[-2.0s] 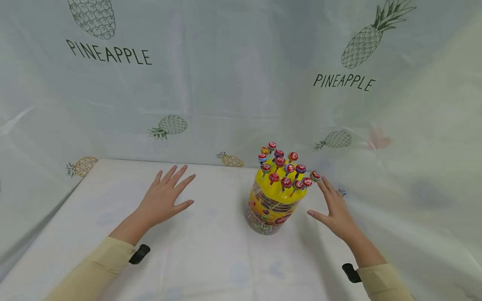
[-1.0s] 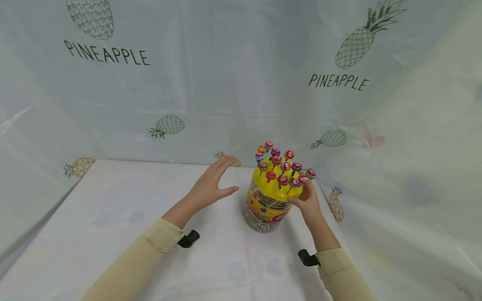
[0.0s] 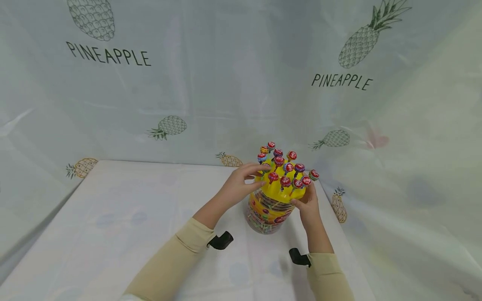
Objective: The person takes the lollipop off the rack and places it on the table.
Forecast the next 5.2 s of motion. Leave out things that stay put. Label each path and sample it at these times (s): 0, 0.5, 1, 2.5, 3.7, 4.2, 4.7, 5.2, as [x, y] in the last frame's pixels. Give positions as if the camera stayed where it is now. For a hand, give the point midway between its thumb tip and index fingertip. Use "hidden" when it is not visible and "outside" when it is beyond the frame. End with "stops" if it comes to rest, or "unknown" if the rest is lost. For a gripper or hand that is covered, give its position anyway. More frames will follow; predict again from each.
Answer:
green lollipop: [266, 168] [264, 166] [249, 172] [230, 201] [230, 209] stops
left hand: [270, 177] [268, 175] [251, 178] [233, 206] [234, 217] [233, 213] [239, 190] [255, 171]

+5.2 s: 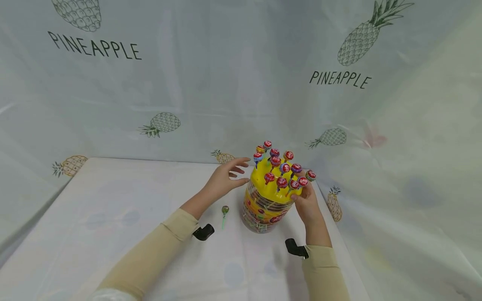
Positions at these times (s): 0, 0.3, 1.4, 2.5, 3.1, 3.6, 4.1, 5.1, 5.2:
blue lollipop with yellow stick: [258, 156] [258, 156] [253, 156] [226, 185] [217, 201] [215, 207] stops
left hand: [251, 171] [259, 164] [259, 162] [229, 190] [220, 207] [218, 213] [219, 213] [219, 205] [220, 200]

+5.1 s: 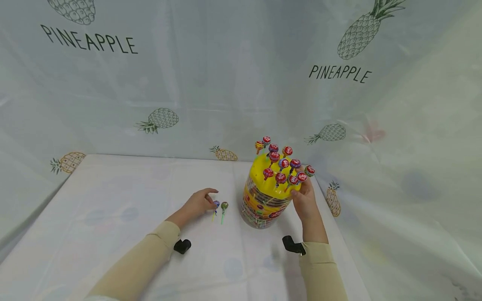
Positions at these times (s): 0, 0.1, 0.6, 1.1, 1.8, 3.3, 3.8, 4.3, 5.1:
orange lollipop: [258, 145] [258, 145] [258, 145] [258, 145] [259, 146] [230, 164] [218, 185] [208, 197] [207, 202]
left hand: [218, 201] [219, 196] [237, 178] [249, 156] [263, 152] [234, 168] [221, 190] [211, 203] [209, 209]

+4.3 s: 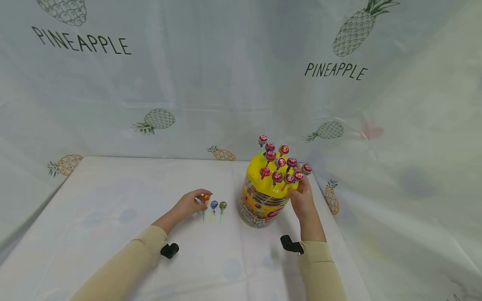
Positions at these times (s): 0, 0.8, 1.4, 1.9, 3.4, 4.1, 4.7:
left hand: [208, 204] [207, 209] [208, 209] [209, 197] [269, 168] [281, 181] [281, 179]

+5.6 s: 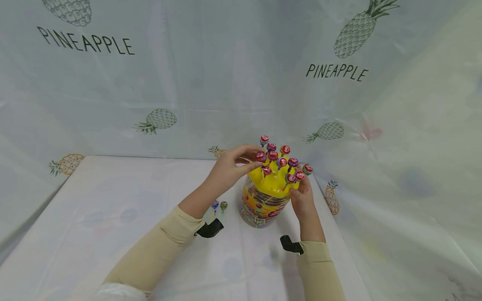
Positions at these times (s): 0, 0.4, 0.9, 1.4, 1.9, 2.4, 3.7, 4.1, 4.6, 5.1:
dark red lollipop: [261, 156] [241, 161] [219, 172] [207, 187] [200, 194] [200, 200] stops
left hand: [263, 158] [244, 162] [222, 173] [209, 190] [201, 198] [201, 205] [202, 207] [200, 203] [221, 176] [246, 160]

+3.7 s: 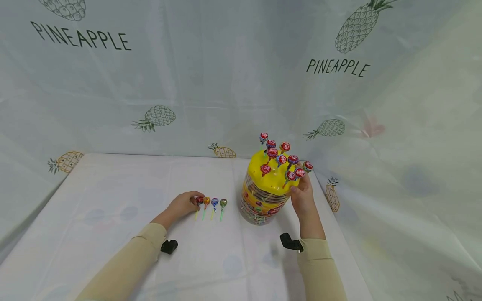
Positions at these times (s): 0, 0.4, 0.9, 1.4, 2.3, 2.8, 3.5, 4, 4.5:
blue lollipop with green stick: [264, 136] [264, 136] [264, 136] [264, 136] [264, 137] [263, 133] [237, 140] [216, 165] [195, 178]
left hand: [201, 205] [199, 201] [220, 174] [245, 158] [267, 144] [267, 140] [239, 146] [218, 169] [197, 182]

